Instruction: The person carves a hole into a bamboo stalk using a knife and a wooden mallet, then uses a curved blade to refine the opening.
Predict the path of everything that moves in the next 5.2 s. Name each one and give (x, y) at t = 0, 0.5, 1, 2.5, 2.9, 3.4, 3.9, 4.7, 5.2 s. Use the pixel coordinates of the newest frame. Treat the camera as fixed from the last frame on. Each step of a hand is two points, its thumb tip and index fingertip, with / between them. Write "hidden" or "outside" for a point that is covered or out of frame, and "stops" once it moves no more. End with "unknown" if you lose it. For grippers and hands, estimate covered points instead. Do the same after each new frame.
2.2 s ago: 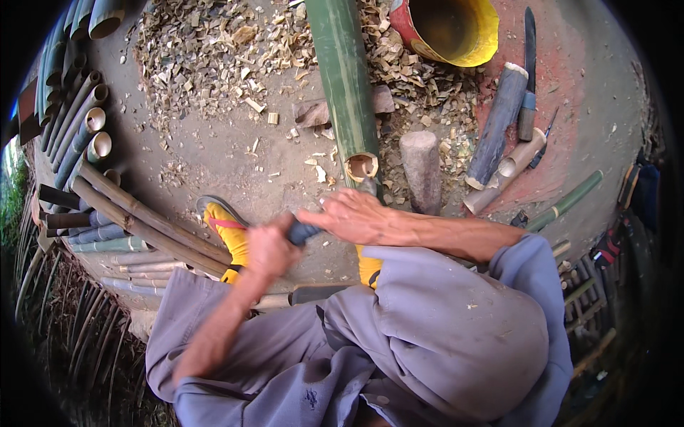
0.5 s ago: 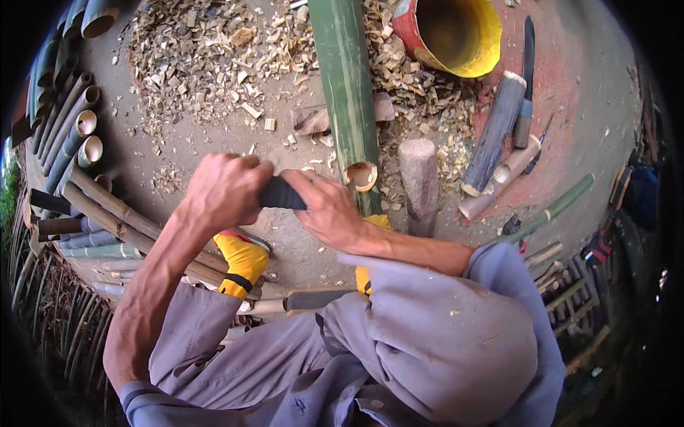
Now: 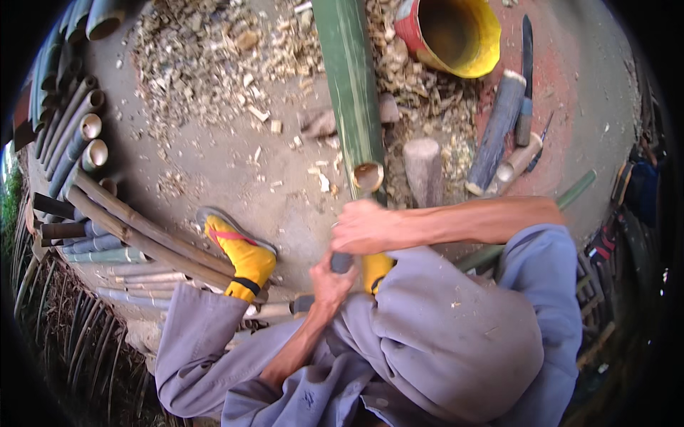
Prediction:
curved knife with black wrapped handle: (342, 259) (320, 164) (294, 166) (325, 180) (402, 195) (412, 184) (416, 199) (415, 204) (410, 200)
left hand: (352, 262)/(342, 250) (274, 156)/(278, 148) (256, 155)/(261, 149) (343, 244)/(317, 219) (422, 206)/(412, 202) (400, 172)/(415, 169) (402, 174)/(412, 186) (401, 189)/(416, 192) (399, 188)/(417, 185)
right hand: (346, 240)/(352, 238) (326, 167)/(317, 149) (305, 184)/(303, 155) (367, 226)/(384, 155) (412, 227)/(414, 193) (441, 203)/(417, 174) (429, 221)/(417, 182) (431, 217)/(402, 188) (435, 202)/(407, 178)

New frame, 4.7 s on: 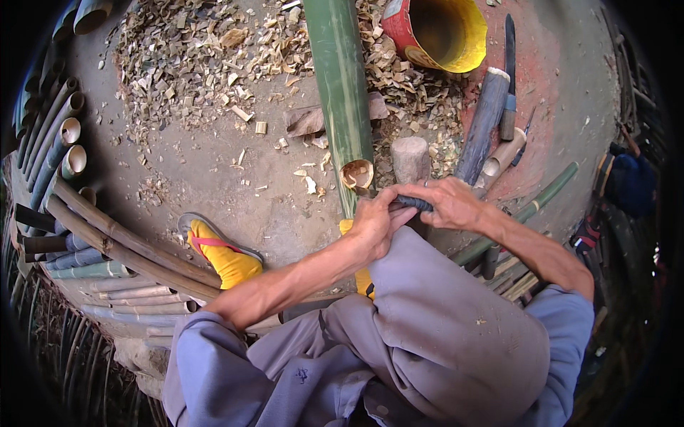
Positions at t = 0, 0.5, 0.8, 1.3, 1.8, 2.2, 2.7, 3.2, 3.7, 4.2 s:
curved knife with black wrapped handle: (408, 202) (404, 198) (383, 213) (400, 183) (404, 186) (302, 220) (295, 239) (296, 238) (290, 230) (314, 155)
left hand: (394, 187)/(409, 190) (393, 186)/(411, 183) (376, 193)/(386, 201) (395, 172)/(407, 174) (421, 226)/(422, 201) (277, 245)/(269, 222) (298, 251)/(288, 233) (298, 250)/(286, 234) (295, 238)/(285, 221) (280, 145)/(277, 144)
right hand: (424, 215)/(395, 186) (428, 200)/(401, 176) (391, 231)/(378, 202) (422, 194)/(398, 163) (410, 202)/(410, 189) (320, 231)/(299, 206) (319, 235)/(301, 226) (318, 230)/(303, 221) (309, 218)/(294, 213) (317, 171)/(316, 141)

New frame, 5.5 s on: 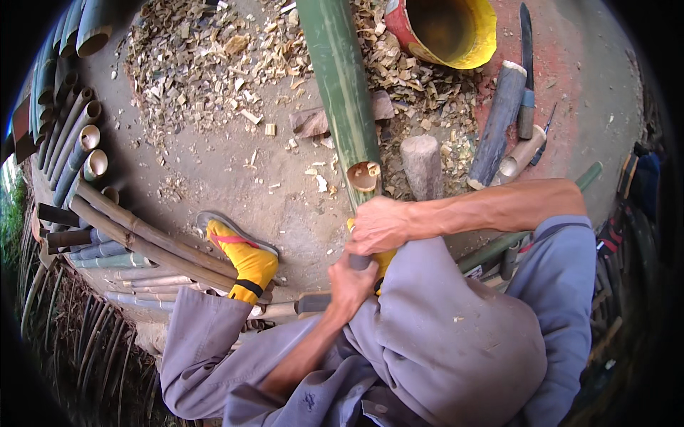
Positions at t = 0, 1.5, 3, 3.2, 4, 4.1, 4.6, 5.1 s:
curved knife with black wrapped handle: (359, 259) (491, 76) (373, 224) (405, 193) (410, 185) (389, 146) (287, 171) (348, 264)
left hand: (369, 260)/(361, 253) (420, 228)/(405, 178) (372, 198)/(378, 210) (406, 187)/(409, 189) (433, 240)/(428, 205) (401, 219)/(387, 189) (269, 189)/(267, 176) (359, 262)/(346, 253)
right hand: (365, 240)/(364, 235) (481, 80)/(481, 77) (379, 246)/(375, 204) (422, 212)/(408, 173) (413, 221)/(411, 188) (406, 209)/(411, 165) (306, 199)/(297, 174) (352, 247)/(347, 240)

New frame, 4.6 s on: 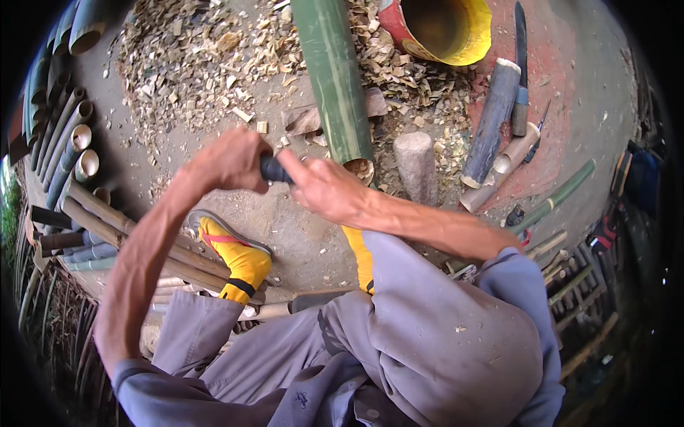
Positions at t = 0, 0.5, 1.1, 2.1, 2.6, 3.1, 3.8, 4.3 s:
curved knife with black wrapped handle: (278, 169) (341, 262) (320, 146) (436, 199) (417, 183) (401, 192) (402, 169) (405, 184)
left hand: (260, 188)/(258, 174) (353, 260)/(339, 251) (272, 139)/(278, 133) (409, 196)/(426, 172) (399, 172)/(414, 174) (391, 180)/(407, 181) (397, 161)/(404, 153) (403, 169)/(406, 170)
right hand: (297, 197)/(289, 172) (345, 245)/(340, 238) (313, 162)/(315, 134) (451, 206)/(428, 171) (440, 190)/(400, 173) (427, 203)/(398, 179) (423, 165)/(395, 147) (415, 194)/(409, 166)

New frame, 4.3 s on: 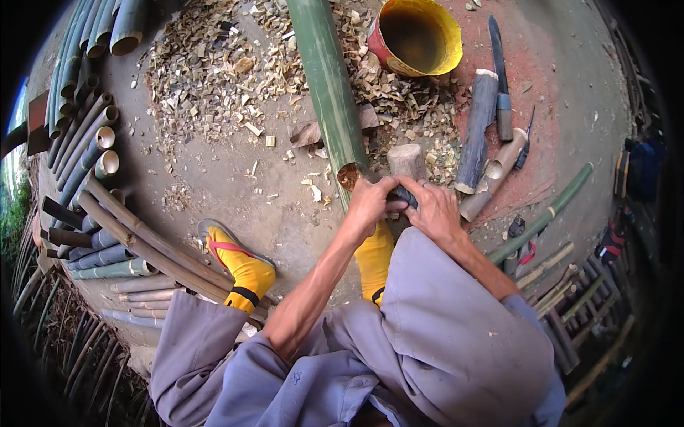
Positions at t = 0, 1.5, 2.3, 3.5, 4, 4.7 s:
curved knife with black wrapped handle: (399, 191) (305, 230) (294, 237) (502, 206) (487, 212) (487, 212)
short dark bamboo tube with side hole: (478, 130) (478, 130) (478, 130) (478, 130) (478, 130) (369, 136)
left hand: (396, 176)/(399, 179) (310, 240)/(299, 230) (299, 244)/(291, 227) (380, 223)/(378, 199) (394, 235)/(395, 215) (415, 174)/(374, 111)
right hand: (409, 201)/(401, 174) (317, 227)/(302, 222) (311, 226)/(289, 222) (484, 215)/(497, 213) (453, 163)/(488, 145) (358, 206)/(363, 162)

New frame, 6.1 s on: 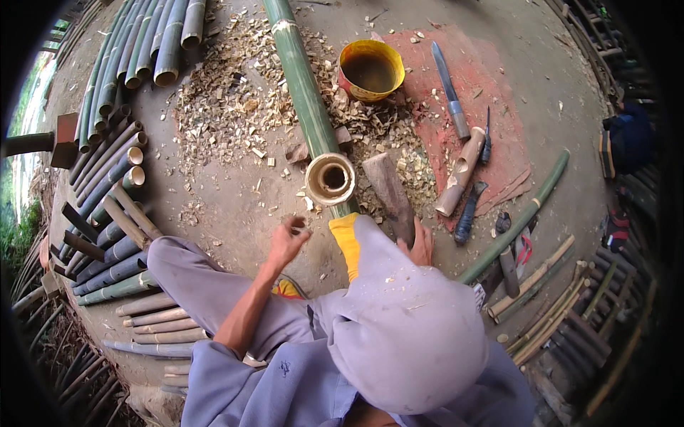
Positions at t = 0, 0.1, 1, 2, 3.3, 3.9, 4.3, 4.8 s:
curved knife with black wrapped handle: (468, 215) (468, 215) (468, 215) (468, 215) (390, 90) (379, 214) (378, 190) (353, 173)
short dark bamboo tube with side hole: (331, 181) (331, 181) (331, 181) (328, 184) (277, 182) stops
left hand: (308, 232)/(302, 219) (318, 246)/(314, 233) (323, 213)/(315, 202) (330, 211)/(311, 185) (298, 183)/(282, 176) (374, 190)/(375, 206) (369, 179)/(380, 186) (338, 171)/(351, 165)
right hand: (401, 238)/(418, 215) (396, 248)/(418, 224) (386, 219)/(409, 192) (405, 219)/(426, 199) (396, 118)/(398, 106) (384, 225)/(376, 193) (390, 200)/(379, 177) (361, 164)/(348, 156)

